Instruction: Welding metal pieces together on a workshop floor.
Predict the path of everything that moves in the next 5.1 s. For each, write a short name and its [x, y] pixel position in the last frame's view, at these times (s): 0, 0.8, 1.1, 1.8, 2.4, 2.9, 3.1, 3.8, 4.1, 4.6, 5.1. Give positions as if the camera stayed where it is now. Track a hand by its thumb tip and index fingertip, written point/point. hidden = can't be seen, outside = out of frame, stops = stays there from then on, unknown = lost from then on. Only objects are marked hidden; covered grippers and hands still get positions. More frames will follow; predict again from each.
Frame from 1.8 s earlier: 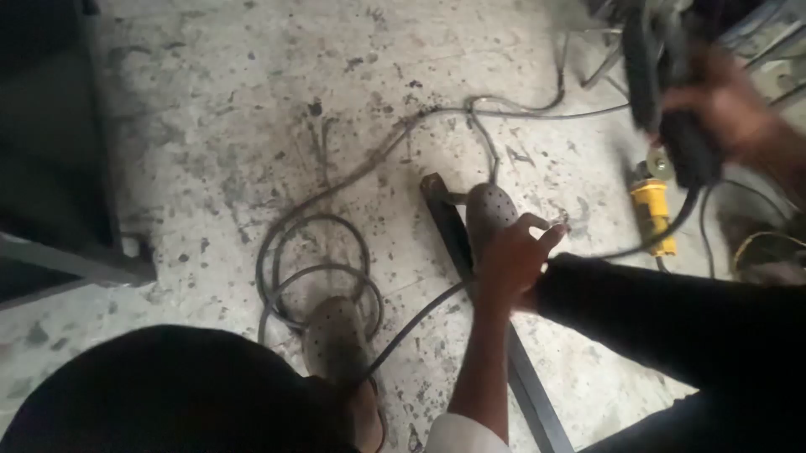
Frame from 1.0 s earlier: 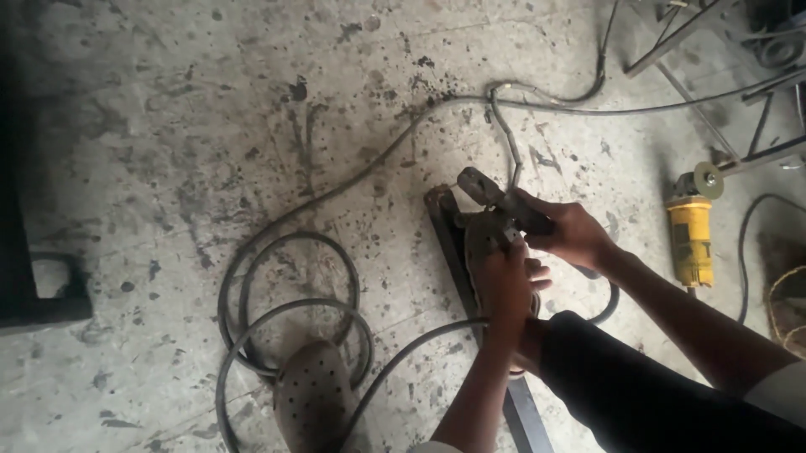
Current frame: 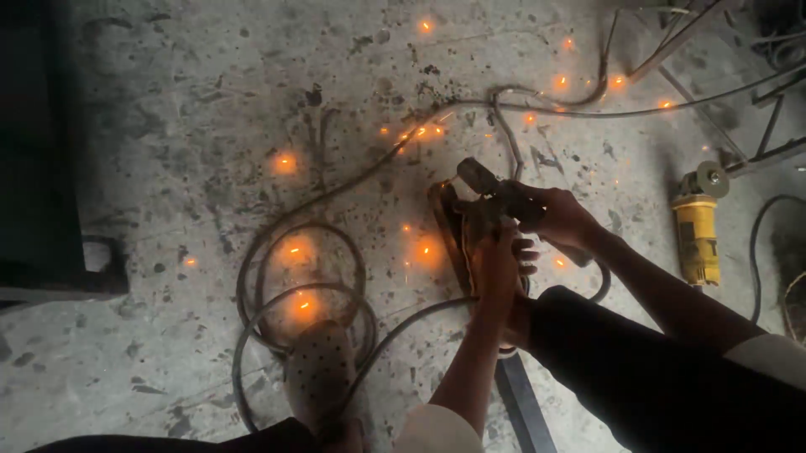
black welding electrode holder: [509, 200] [534, 182] [531, 215] [492, 217] [492, 221] [494, 224] [494, 222] [491, 237] [489, 226] stops
left hand: [509, 224]/[518, 230] [531, 234]/[530, 237] [512, 236]/[511, 246] [473, 245]/[479, 250] [475, 248]/[478, 247] [474, 247]/[475, 242] [474, 252]/[475, 242] [475, 271]/[476, 263] [474, 260]/[473, 246] [471, 252]/[475, 250] [471, 251]/[478, 242]
right hand: [520, 228]/[509, 181] [545, 234]/[548, 173] [522, 252]/[551, 203] [491, 257]/[516, 214] [492, 258]/[514, 217] [492, 259]/[510, 225] [493, 260]/[514, 218] [492, 270]/[506, 229] [493, 266]/[504, 222] [490, 267]/[508, 223] [494, 266]/[514, 224]

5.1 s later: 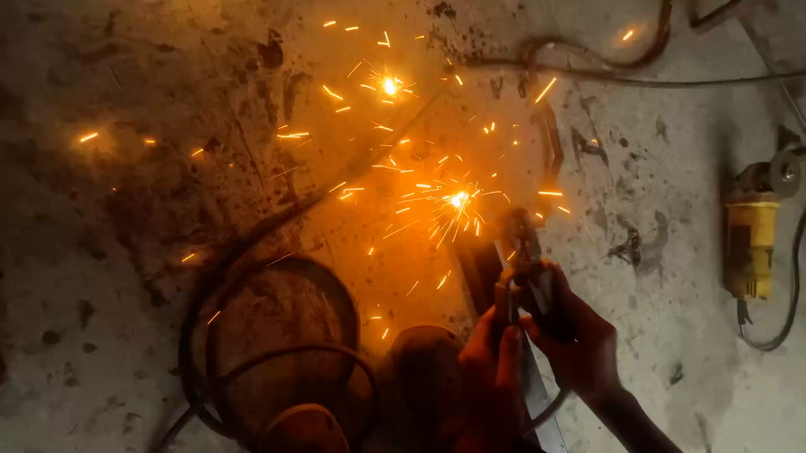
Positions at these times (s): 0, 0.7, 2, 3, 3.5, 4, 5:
left hand: [509, 324]/[516, 305] [512, 321]/[516, 308] [507, 331]/[496, 321] [516, 322]/[515, 304] [468, 328]/[494, 303] [516, 312]/[520, 294] [515, 309]/[516, 297]
right hand: [528, 319]/[556, 263] [524, 320]/[549, 260] [526, 316]/[531, 292] [532, 318]/[558, 265] [532, 321]/[522, 304] [535, 303]/[564, 250] [532, 310]/[556, 253]

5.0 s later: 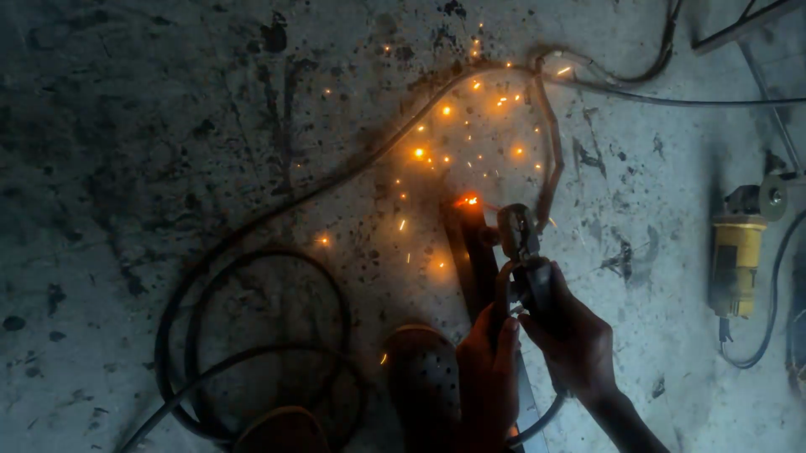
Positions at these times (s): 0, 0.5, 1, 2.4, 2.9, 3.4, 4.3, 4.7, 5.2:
black welding electrode holder: [530, 271] [524, 272] [530, 275] [508, 296] [524, 274] [523, 284] [522, 277] [528, 271] [524, 269]
left hand: [514, 319]/[513, 306] [508, 322]/[505, 307] [503, 333]/[492, 314] [513, 340]/[500, 331] [520, 336]/[518, 331] [507, 336]/[511, 305] [515, 326]/[513, 304] stops
right hand: [528, 320]/[556, 264] [522, 321]/[547, 266] [527, 322]/[548, 268] [525, 331]/[533, 286] [528, 326]/[552, 271] [527, 326]/[545, 267] [524, 320]/[546, 265] [533, 320]/[556, 266] [526, 319]/[550, 265]

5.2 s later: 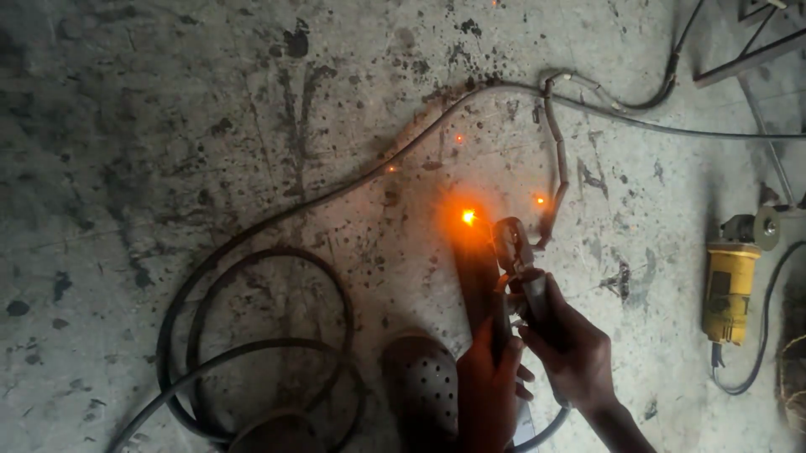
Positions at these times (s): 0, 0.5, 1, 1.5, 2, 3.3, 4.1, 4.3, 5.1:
left hand: [519, 340]/[513, 318] [528, 342]/[521, 312] [521, 340]/[509, 305] [525, 339]/[521, 312] [520, 338]/[516, 310] [525, 343]/[517, 309] [529, 329]/[520, 306] [523, 339]/[513, 312] [515, 333]/[499, 309]
right hand: [527, 330]/[552, 278] [536, 332]/[561, 281] [531, 332]/[557, 278] [533, 331]/[557, 281] [533, 329]/[556, 279] [539, 329]/[540, 300] [537, 326]/[549, 292] [526, 328]/[554, 279] [528, 327]/[539, 283]

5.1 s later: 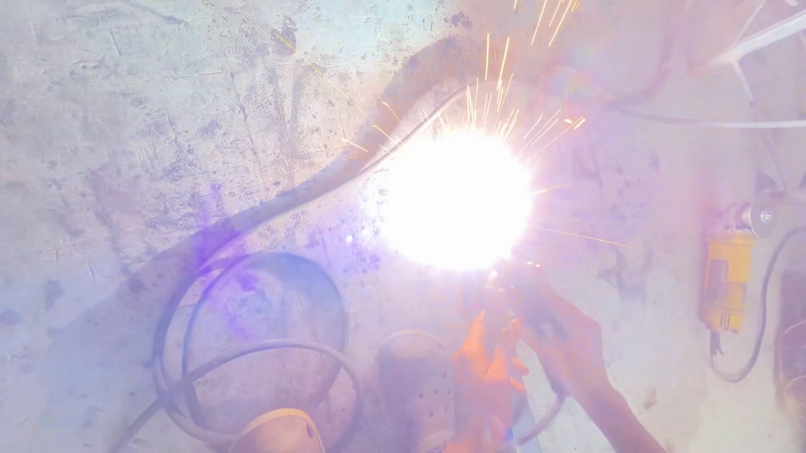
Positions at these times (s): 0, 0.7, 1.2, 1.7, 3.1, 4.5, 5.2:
black welding electrode holder: [524, 284] [523, 274] [519, 273] [519, 274] [519, 275] [581, 289] [520, 275]
left hand: [511, 329]/[495, 305] [515, 331]/[509, 304] [514, 330]/[513, 307] [515, 333]/[505, 304] [516, 332]/[506, 301] [529, 372]/[528, 347] [543, 402]/[520, 330]
right hand: [524, 323]/[535, 278] [522, 322]/[544, 268] [522, 321]/[518, 300] [520, 322]/[544, 268] [518, 319]/[540, 267] [578, 338]/[589, 299] [524, 322]/[541, 265]

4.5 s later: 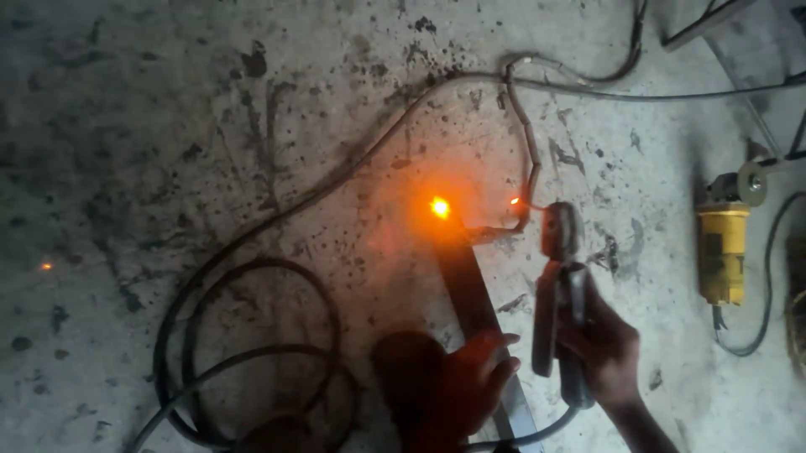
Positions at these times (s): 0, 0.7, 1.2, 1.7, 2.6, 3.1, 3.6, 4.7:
black welding electrode holder: [565, 277] [502, 269] [501, 268] [499, 267] [504, 264] [503, 265] [497, 263] [506, 265]
left hand: [515, 362]/[514, 338] [530, 390]/[507, 323] [523, 388]/[502, 342] [524, 383]/[492, 386] [527, 383]/[503, 373] [522, 385]/[507, 366] [524, 375]/[510, 322] [527, 397]/[511, 351]
right hand: [566, 326]/[574, 287] [509, 315]/[520, 257] [509, 317]/[515, 263] [508, 317]/[518, 258] [510, 314]/[524, 256] [510, 313]/[521, 257] [507, 313]/[518, 255] [517, 311]/[522, 258]

